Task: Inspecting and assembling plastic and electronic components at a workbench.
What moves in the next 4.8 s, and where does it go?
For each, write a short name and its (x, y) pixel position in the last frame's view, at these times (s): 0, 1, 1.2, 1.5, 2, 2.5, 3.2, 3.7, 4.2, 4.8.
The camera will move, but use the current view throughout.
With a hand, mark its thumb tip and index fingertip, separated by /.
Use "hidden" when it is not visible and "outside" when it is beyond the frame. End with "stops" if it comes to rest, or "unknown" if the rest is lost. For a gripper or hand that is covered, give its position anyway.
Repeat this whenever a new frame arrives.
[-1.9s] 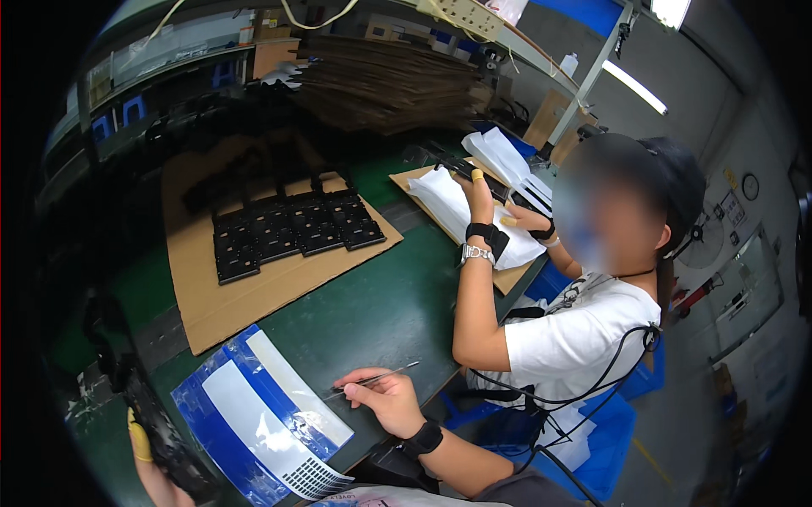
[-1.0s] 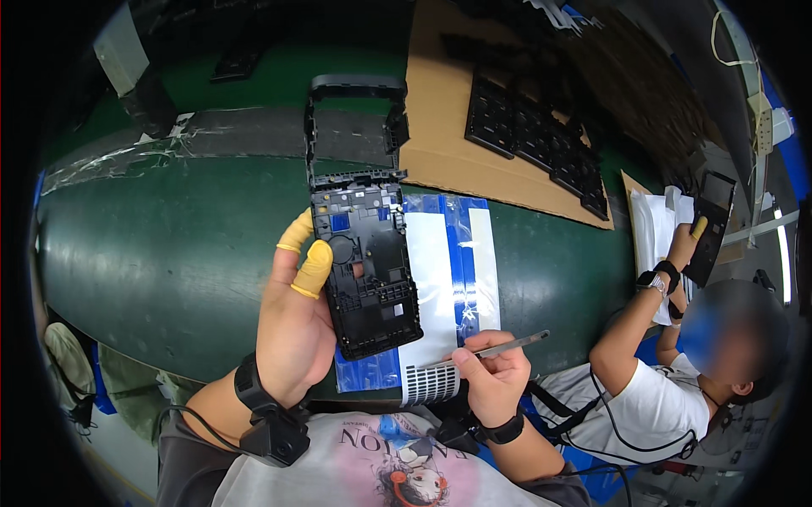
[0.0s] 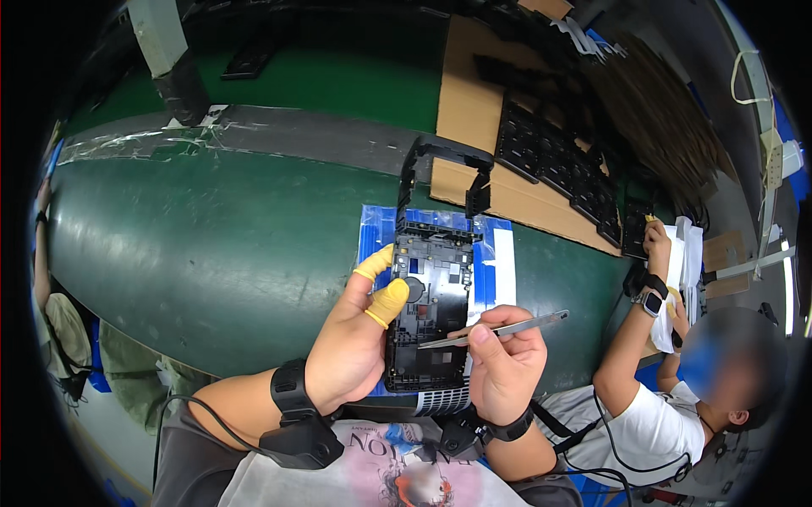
metal tweezers: (495, 332) (513, 340) (558, 354) (520, 377) (518, 384) (532, 342) (522, 334) (520, 332) (581, 360) (554, 433)
black plastic housing: (434, 273) (466, 293) (465, 280) (480, 294) (488, 320) (502, 333) (484, 321) (479, 321) (484, 328) (364, 12)
left hand: (402, 282)/(406, 251) (440, 337)/(422, 259) (427, 350)/(399, 238) (396, 274)/(378, 227) (393, 277)/(400, 238) (440, 313)/(445, 280) (439, 315)/(440, 277) (441, 315)/(442, 276) (441, 329)/(442, 274) (380, 83)/(366, 56)
right hand: (479, 330)/(490, 314) (489, 337)/(503, 322) (540, 350)/(552, 337) (494, 378)/(505, 368) (494, 383)/(502, 373) (519, 340)/(531, 323) (509, 331)/(519, 315) (507, 328)/(519, 312) (583, 356)/(585, 346) (539, 435)/(542, 429)

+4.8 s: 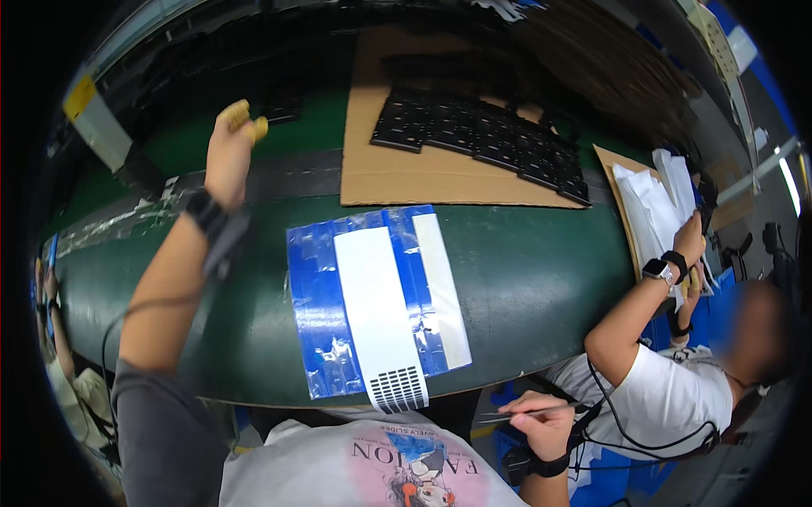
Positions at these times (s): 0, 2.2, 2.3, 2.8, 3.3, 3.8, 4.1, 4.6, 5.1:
metal tweezers: (530, 413) (403, 356) (405, 353) (385, 346) (402, 299) (421, 249) (423, 247) (411, 264) (409, 262)
white sheet of small black stickers: (396, 378) (377, 309) (379, 310) (375, 313) stops
left hand: (261, 127)/(251, 110) (364, 229)/(372, 216) (367, 235)/(374, 221) (363, 232)/(366, 204) (356, 221)/(365, 207) (355, 225)/(362, 210) (357, 221)/(362, 213) (358, 217)/(361, 216) (350, 221)/(355, 220)
right hand: (512, 418)/(514, 410) (403, 361)/(416, 368) (404, 362)/(424, 368) (389, 352)/(396, 316) (411, 288)/(409, 265) (403, 250)/(398, 243) (404, 246)/(401, 243) (392, 264)/(386, 258) (388, 260)/(379, 258)

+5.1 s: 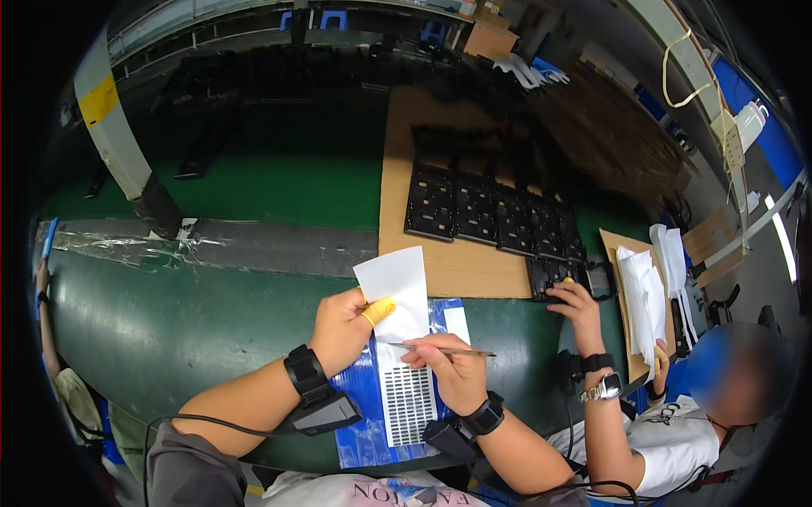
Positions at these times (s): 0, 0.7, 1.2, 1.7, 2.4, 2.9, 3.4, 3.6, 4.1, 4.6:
metal tweezers: (441, 350) (455, 348) (447, 350) (501, 344) (497, 330) (512, 331) (505, 326) (505, 320) (502, 328) (490, 355)
black plastic housing: (433, 194) (433, 194) (433, 194) (433, 194) (433, 194) (433, 194) (433, 194) (433, 194) (426, 191) (367, 241)
piece of white backing paper: hidden hidden hidden (396, 301) (349, 254) (76, 356) hidden hidden hidden hidden
left hand: (386, 306)/(389, 303) (392, 301)/(395, 300) (390, 303)/(391, 303) (380, 291)/(387, 289) (327, 234)/(339, 209) (77, 369)/(83, 364) (129, 451)/(135, 459) (83, 376)/(65, 375) (404, 185)/(390, 181) (342, 242)/(347, 225)
right hand: (422, 347)/(412, 343) (440, 344)/(429, 342) (430, 349)/(420, 342) (485, 338)/(478, 332) (493, 322)/(483, 324) (507, 318)/(498, 318) (503, 315)/(492, 311) (499, 313)/(492, 304) (484, 324)/(478, 321) (466, 354)/(465, 352)

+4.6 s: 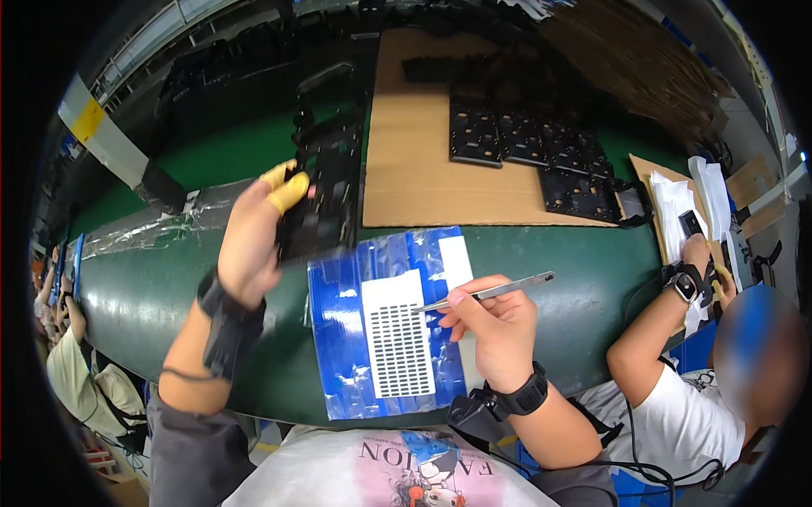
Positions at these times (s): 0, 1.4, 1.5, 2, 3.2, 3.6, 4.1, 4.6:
metal tweezers: (487, 293) (415, 328) (413, 327) (411, 325) (477, 291) (470, 293) (406, 308) (401, 305)
black plastic housing: (322, 171) (329, 268) (326, 268) (325, 268) (283, 249) (299, 257) (320, 275) hidden
left hand: (305, 179)/(315, 163) (310, 292)/(318, 247) (310, 295)/(315, 247) (310, 296)/(314, 247) (252, 265)/(261, 230) (279, 273)/(283, 236) (290, 290)/(311, 250) unknown
right hand: (458, 292)/(457, 290) (396, 334)/(411, 312) (397, 330)/(412, 309) (396, 329)/(412, 307) (455, 288)/(464, 280) (456, 290)/(463, 280) (387, 311)/(398, 290) (382, 308)/(396, 287)

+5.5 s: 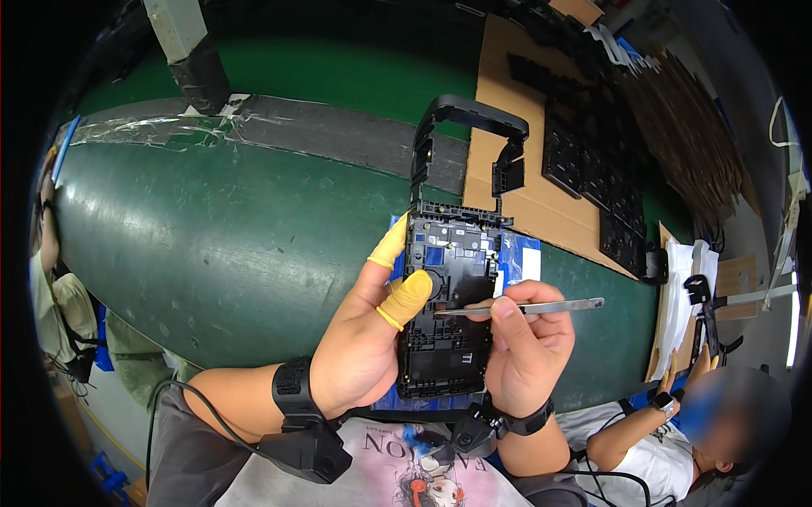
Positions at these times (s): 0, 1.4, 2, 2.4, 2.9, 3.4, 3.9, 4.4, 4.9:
metal tweezers: (520, 309) (569, 416) (530, 447) (521, 443) (555, 312) (552, 312) (557, 322) (508, 332) (506, 332)
black plastic housing: (565, 150) (527, 136) (336, 493) (272, 500) (529, 376) (446, 203) (465, 246) (451, 252) (449, 253)
right hand: (505, 301)/(514, 287) (561, 415)/(567, 404) (519, 446)/(526, 433) (511, 441)/(516, 429) (541, 304)/(545, 297) (533, 309)/(540, 298) (543, 320)/(548, 307) (492, 334)/(503, 312) (490, 334)/(500, 312)

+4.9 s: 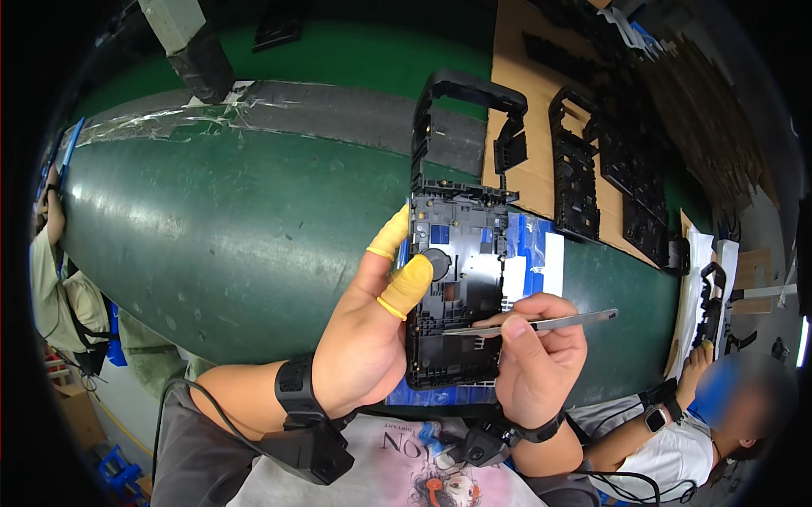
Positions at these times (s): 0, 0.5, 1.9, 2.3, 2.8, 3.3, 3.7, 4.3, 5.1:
metal tweezers: (530, 324) (554, 319) (539, 311) (536, 310) (572, 322) (538, 315) (536, 313) (538, 314) (606, 385)
black plastic housing: (464, 239) (464, 240) (473, 253) (472, 253) (471, 255) (476, 258) (474, 257) (471, 255) (422, 40)
right hand: (513, 327)/(524, 303) (547, 318)/(557, 296) (519, 311)/(530, 288) (516, 307)/(526, 284) (561, 320)/(571, 300) (521, 314)/(531, 294) (518, 312)/(528, 292) (528, 310)/(537, 290) (603, 379)/(609, 368)

